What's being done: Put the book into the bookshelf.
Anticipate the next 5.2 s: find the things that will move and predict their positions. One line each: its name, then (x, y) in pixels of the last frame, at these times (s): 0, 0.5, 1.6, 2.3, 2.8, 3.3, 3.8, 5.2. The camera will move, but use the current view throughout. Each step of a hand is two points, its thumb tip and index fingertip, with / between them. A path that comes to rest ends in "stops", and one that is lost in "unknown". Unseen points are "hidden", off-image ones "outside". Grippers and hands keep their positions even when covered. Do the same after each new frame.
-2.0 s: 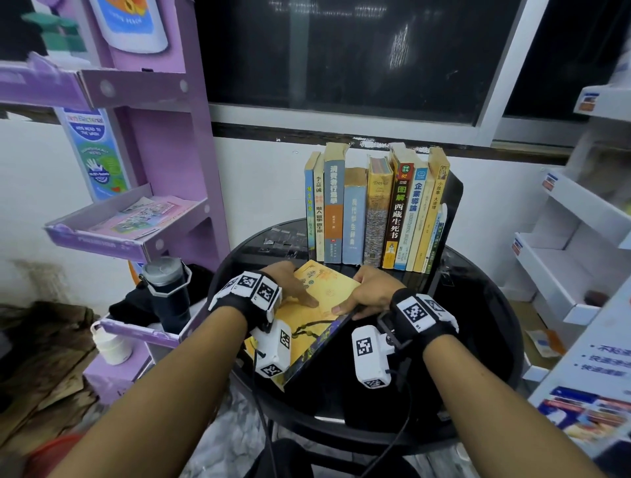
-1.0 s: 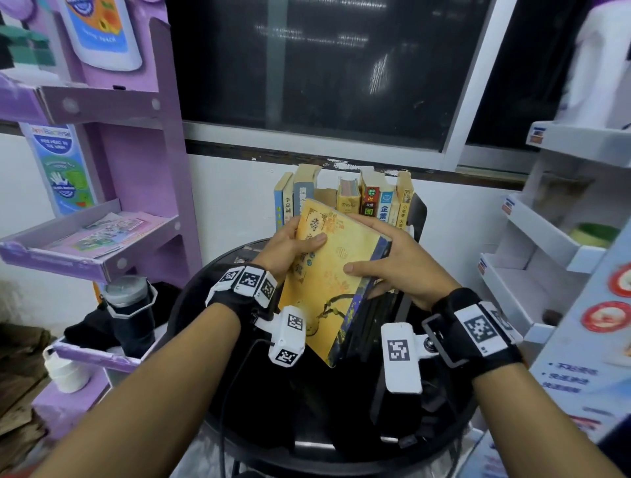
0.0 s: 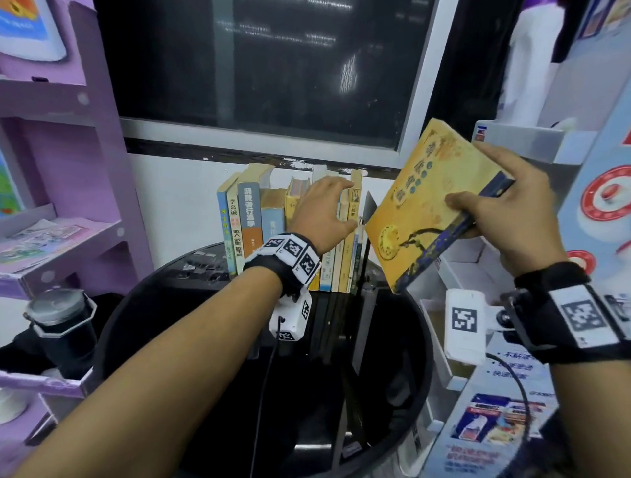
yellow book with dark blue spine: (434, 202) (414, 184) (417, 144) (396, 178) (378, 203) (370, 220) (367, 229) (366, 231)
row of upright books: (288, 227) (303, 218) (291, 215) stops
left hand: (355, 217)/(351, 179) (374, 229)/(365, 180) (353, 236)/(354, 184) (352, 237)/(351, 184) (353, 236)/(350, 182) (351, 236)/(351, 183) (350, 236)/(352, 184) (349, 237)/(357, 179)
right hand: (446, 199)/(465, 145) (424, 180)/(448, 138) (427, 141)/(460, 102) (409, 173)/(430, 137) (387, 196)/(399, 161) (371, 206)/(377, 178) (364, 209)/(368, 186) (360, 227)/(367, 189)

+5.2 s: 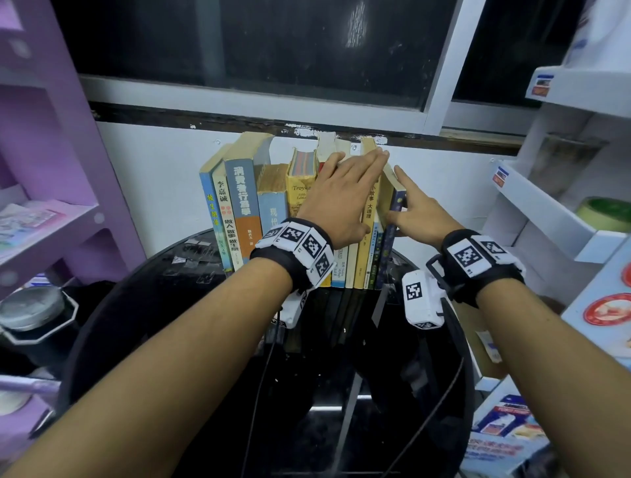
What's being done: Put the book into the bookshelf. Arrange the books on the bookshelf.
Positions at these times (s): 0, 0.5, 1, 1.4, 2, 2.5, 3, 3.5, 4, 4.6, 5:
row of upright books: (294, 212) (299, 220) (296, 223) (298, 220) (310, 220) (307, 219) (307, 220) (305, 222) (300, 219) (302, 208) (304, 207)
left hand: (370, 227)/(383, 152) (315, 190)/(313, 141) (236, 211)/(215, 175) (238, 212)/(223, 173) (248, 214)/(241, 177) (241, 208)/(236, 183) (243, 209)/(234, 181) (238, 210)/(234, 179) (222, 176)/(210, 139) (224, 166)/(226, 132) (244, 177)/(248, 140)
right hand: (384, 213)/(393, 164) (376, 221)/(395, 186) (369, 225)/(393, 190) (369, 228)/(390, 194) (379, 230)/(397, 198) (371, 234)/(392, 201) (370, 233)/(390, 201) (370, 227)/(389, 198) (324, 211)/(332, 155) (239, 283)/(211, 247) (240, 279)/(214, 243)

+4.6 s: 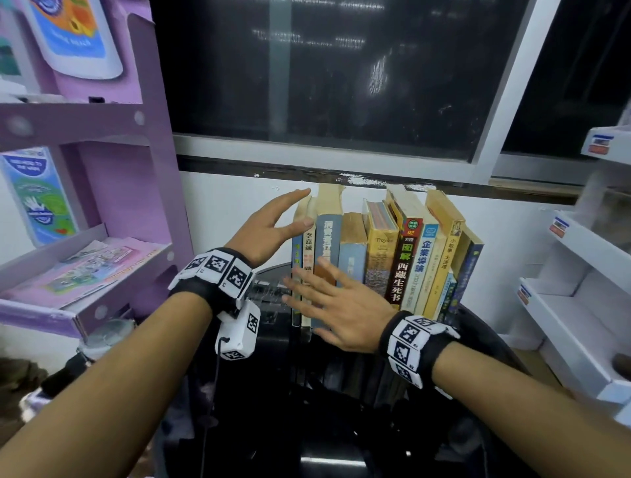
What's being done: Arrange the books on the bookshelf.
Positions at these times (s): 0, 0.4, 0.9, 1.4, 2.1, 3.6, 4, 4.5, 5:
left hand: (311, 218)/(311, 189) (326, 229)/(328, 195) (326, 229)/(328, 199) (322, 227)/(325, 198) (322, 227)/(325, 198) (342, 241)/(336, 200) (388, 238)/(390, 198) (408, 239)/(401, 199) (404, 237)/(401, 199)
right hand: (313, 327)/(288, 291) (309, 322)/(286, 286) (313, 316)/(288, 284) (315, 312)/(288, 281) (314, 312)/(287, 282) (343, 321)/(318, 286) (378, 322)/(353, 291) (374, 324)/(354, 287) (375, 323)/(353, 285)

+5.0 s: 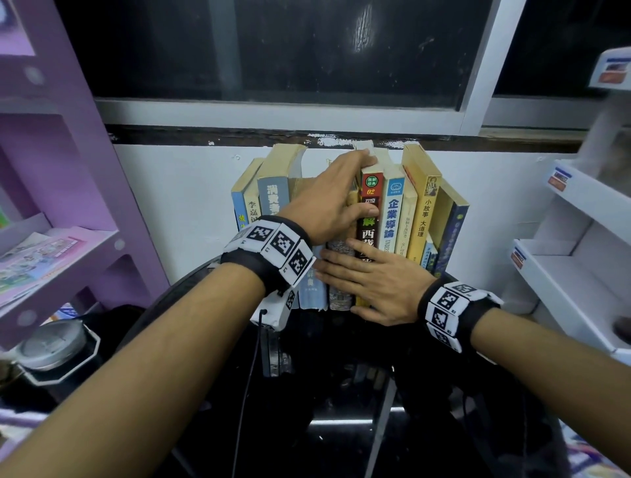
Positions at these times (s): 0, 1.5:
left hand: (374, 204)/(369, 157) (439, 210)/(441, 159)
right hand: (349, 306)/(321, 265) (384, 298)/(355, 264)

